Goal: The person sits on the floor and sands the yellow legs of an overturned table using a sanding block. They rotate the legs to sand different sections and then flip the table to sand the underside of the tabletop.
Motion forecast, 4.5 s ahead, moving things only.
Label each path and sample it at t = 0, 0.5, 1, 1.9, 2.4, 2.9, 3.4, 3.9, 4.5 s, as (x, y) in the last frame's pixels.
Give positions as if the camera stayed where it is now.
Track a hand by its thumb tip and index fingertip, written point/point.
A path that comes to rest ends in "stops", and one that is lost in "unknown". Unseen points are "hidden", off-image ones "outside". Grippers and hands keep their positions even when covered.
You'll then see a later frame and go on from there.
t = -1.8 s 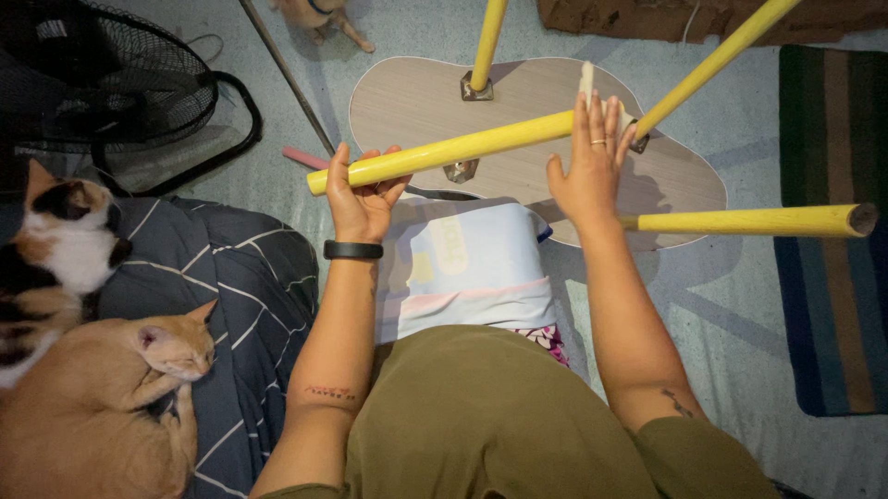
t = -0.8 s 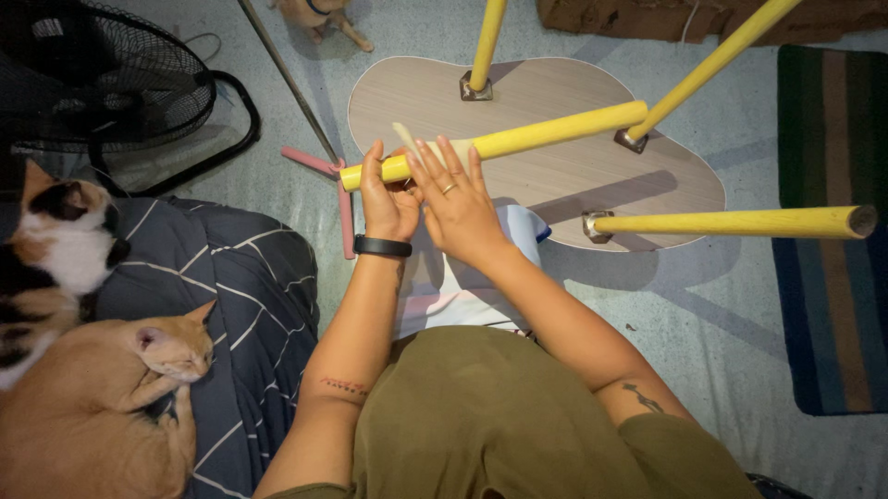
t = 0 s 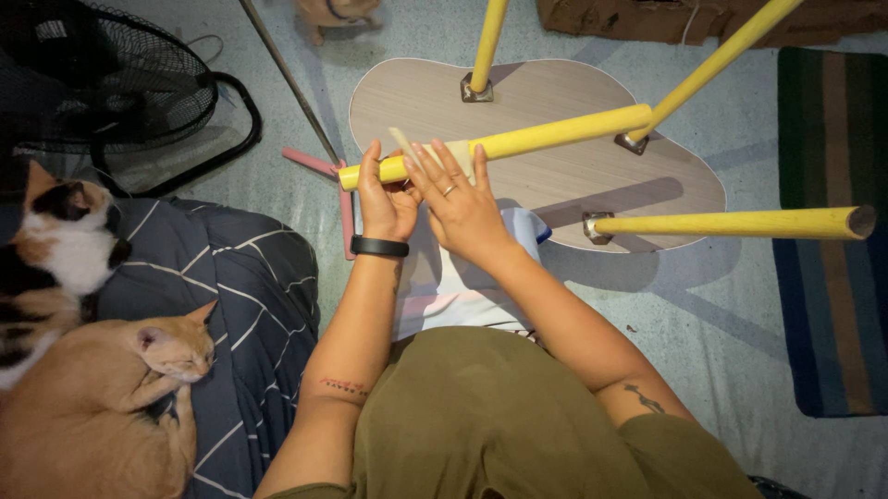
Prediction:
detached yellow table leg: (495, 146) (470, 142) (456, 143) (476, 146) (498, 152) (497, 154) (488, 151) (458, 136) (463, 133)
cream sanding cloth: (433, 155) (510, 131) (594, 107) (476, 139) (416, 156) (416, 156) (444, 151) (556, 108) (572, 99)
left hand: (370, 147)/(395, 153) (343, 146)/(378, 155) (322, 149)/(361, 157) (354, 144)/(388, 152) (374, 145)/(390, 145) (373, 145)/(388, 146) (358, 145)/(394, 153) (327, 143)/(366, 150) (328, 145)/(368, 151)
right hand: (435, 209)/(408, 160) (488, 185)/(487, 124) (553, 156)/(578, 88) (460, 192)/(455, 134) (417, 205)/(391, 158) (417, 206)/(391, 159) (445, 201)/(420, 153) (527, 157)/(537, 91) (530, 146)/(553, 79)

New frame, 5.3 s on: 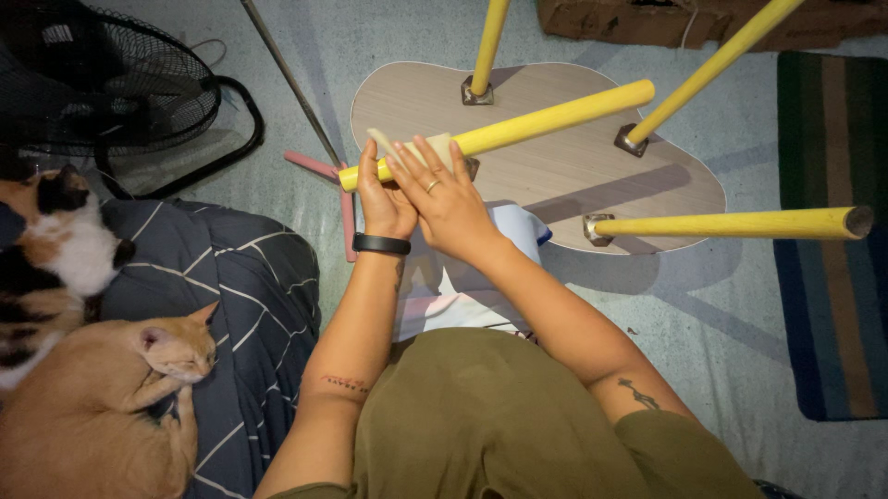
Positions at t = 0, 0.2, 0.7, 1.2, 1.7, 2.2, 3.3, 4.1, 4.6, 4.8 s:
detached yellow table leg: (497, 134) (496, 137) (496, 137) (475, 140) (456, 143) (462, 140) (481, 118) (502, 83) (507, 107) (518, 113)
cream sanding cloth: (415, 152) (410, 158) (412, 156) (477, 138) (585, 102) (557, 111) (434, 129) (614, 39) (528, 95) (497, 112)
left hand: (364, 147)/(388, 147) (365, 149)/(385, 144) (363, 149)/(387, 146) (345, 149)/(382, 156) (324, 153)/(364, 159) (333, 149)/(373, 156) (348, 139)/(373, 140) (383, 111)/(415, 114) (403, 127)/(431, 127) (413, 130)/(444, 133)
right hand: (419, 205)/(391, 160) (420, 207)/(386, 165) (420, 206)/(386, 164) (475, 181)/(452, 133) (555, 151)/(563, 85) (529, 157)/(540, 94) (441, 180)/(407, 134) (580, 75)/(590, 21) (507, 138)/(510, 77) (484, 161)/(481, 104)

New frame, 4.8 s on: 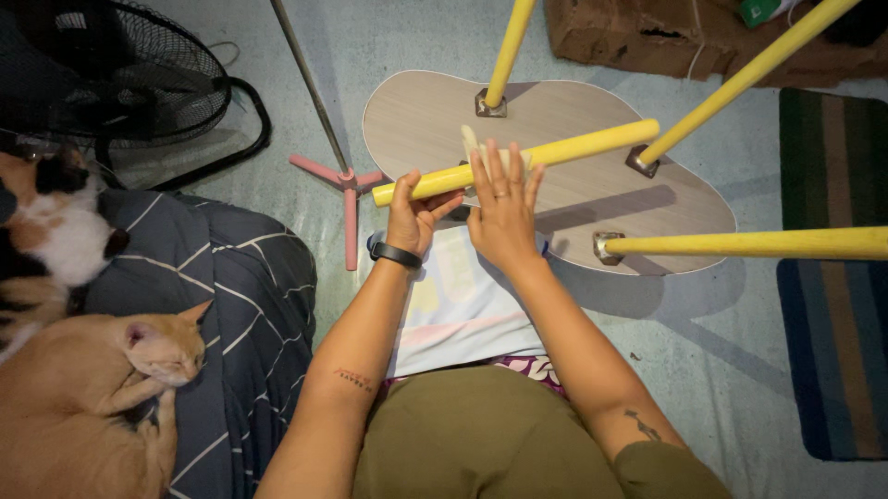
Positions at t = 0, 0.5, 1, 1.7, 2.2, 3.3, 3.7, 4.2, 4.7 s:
detached yellow table leg: (516, 162) (515, 152) (525, 148) (502, 129) (501, 139) (498, 141) (497, 139) (500, 143) (504, 144)
cream sanding cloth: (495, 162) (498, 160) (505, 155) (439, 148) (491, 134) (571, 119) (470, 141) (435, 153) (463, 148)
left hand: (410, 172)/(441, 175) (412, 167)/(442, 172) (418, 161)/(444, 164) (397, 148)/(410, 148) (399, 150)/(429, 154) (394, 151)/(425, 157) (397, 153)/(425, 157) (396, 153)/(407, 154) (401, 152)/(425, 157)
right hand: (480, 207)/(479, 154) (555, 333)/(558, 338) (547, 280)/(552, 257) (430, 192)/(408, 151) (471, 183)/(469, 131) (538, 163)/(550, 103) (456, 191)/(449, 137) (435, 204)/(409, 154) (457, 196)/(436, 150)

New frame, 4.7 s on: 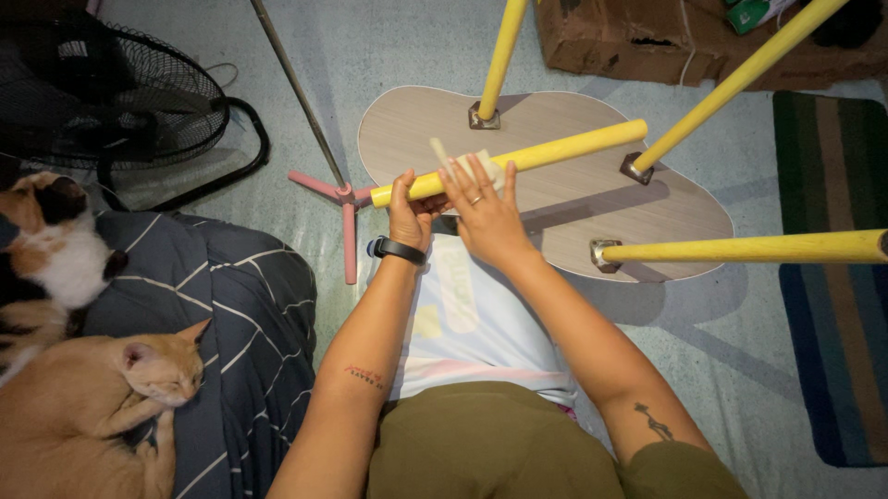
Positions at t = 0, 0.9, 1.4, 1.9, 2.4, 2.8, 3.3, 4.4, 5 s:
detached yellow table leg: (509, 162) (508, 161) (507, 160) (508, 162) (509, 162) (509, 163) (504, 162) (510, 160) (510, 142)
cream sanding cloth: (469, 169) (619, 131) (529, 148) (436, 173) (435, 175) (469, 167) (579, 140) (467, 161) (428, 159)
left hand: (406, 173)/(430, 176) (403, 171)/(437, 177) (404, 171)/(437, 177) (401, 172)/(416, 173) (400, 172)/(416, 173) (404, 172)/(432, 177) (401, 170)/(434, 178) (410, 167)/(432, 169) (391, 168)/(409, 162)
right hand: (463, 217)/(442, 171) (575, 175)/(603, 115) (502, 196)/(508, 138) (427, 218)/(415, 174) (423, 219)/(412, 177) (462, 216)/(448, 166) (547, 186)/(562, 127) (454, 214)/(445, 157) (414, 219)/(399, 163)

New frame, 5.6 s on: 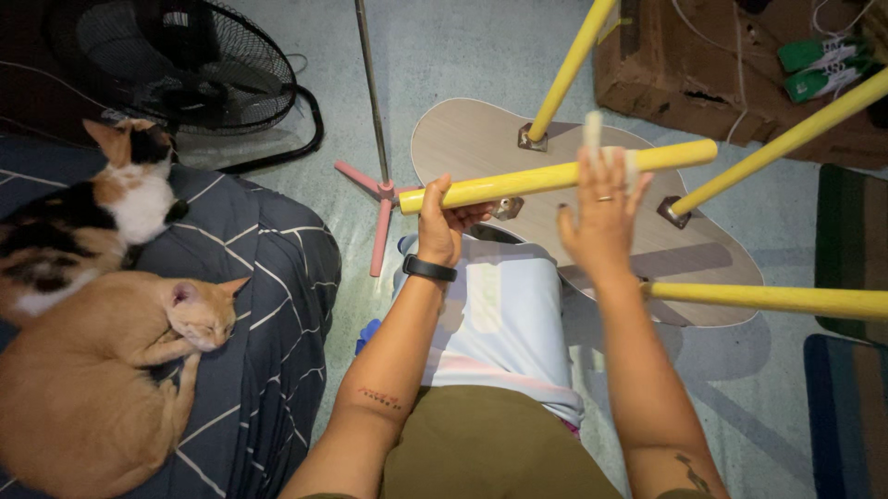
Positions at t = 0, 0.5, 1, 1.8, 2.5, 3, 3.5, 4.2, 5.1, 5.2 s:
cream sanding cloth: (608, 164) (682, 146) (640, 147) (484, 169) (503, 175) (596, 162) (688, 155) (558, 168) (484, 183) (486, 183)
left hand: (441, 178)/(476, 186) (448, 174)/(483, 179) (452, 172)/(484, 176) (444, 170)/(460, 171) (441, 174)/(464, 178) (434, 176)/(471, 181) (429, 174)/(464, 181) (439, 177)/(473, 182) (441, 178)/(456, 179) (441, 179)/(456, 180)
right hand: (562, 207)/(587, 150) (625, 188)/(669, 127) (588, 190)/(624, 129) (477, 226)/(460, 169) (491, 232)/(475, 176) (574, 211)/(575, 152) (644, 199)/(674, 136) (536, 218)/(538, 158) (473, 237)/(459, 184) (478, 239)/(461, 184)

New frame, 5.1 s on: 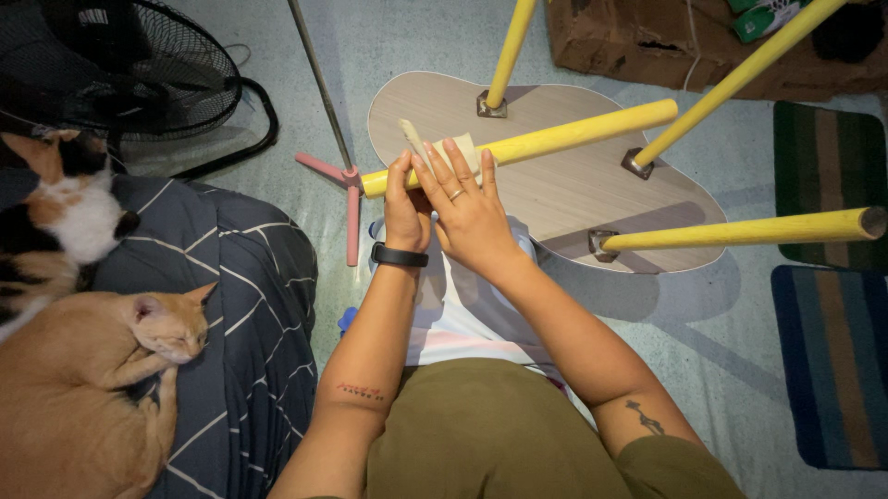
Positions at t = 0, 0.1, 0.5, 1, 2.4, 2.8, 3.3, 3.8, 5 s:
detached yellow table leg: (519, 147) (519, 148) (510, 151) (500, 150) (519, 151) (519, 153) (517, 154) (495, 148) (490, 138)
cream sanding cloth: (443, 155) (444, 155) (493, 148) (608, 123) (464, 155) (446, 159) (482, 155) (605, 124) (583, 119)
left hand: (400, 157)/(416, 156) (400, 157)/(417, 157) (395, 158)/(429, 164) (384, 155)/(423, 161) (396, 144)/(419, 152) (396, 146)/(416, 146) (393, 147)/(432, 164) (375, 147)/(417, 155) (379, 134)/(404, 143)
right hand: (439, 213)/(416, 159) (444, 214)/(418, 160) (486, 202)/(471, 148) (572, 173)/(590, 109) (451, 210)/(438, 153) (441, 212)/(422, 161) (473, 207)/(458, 153) (571, 169)/(589, 108) (550, 162)/(563, 103)

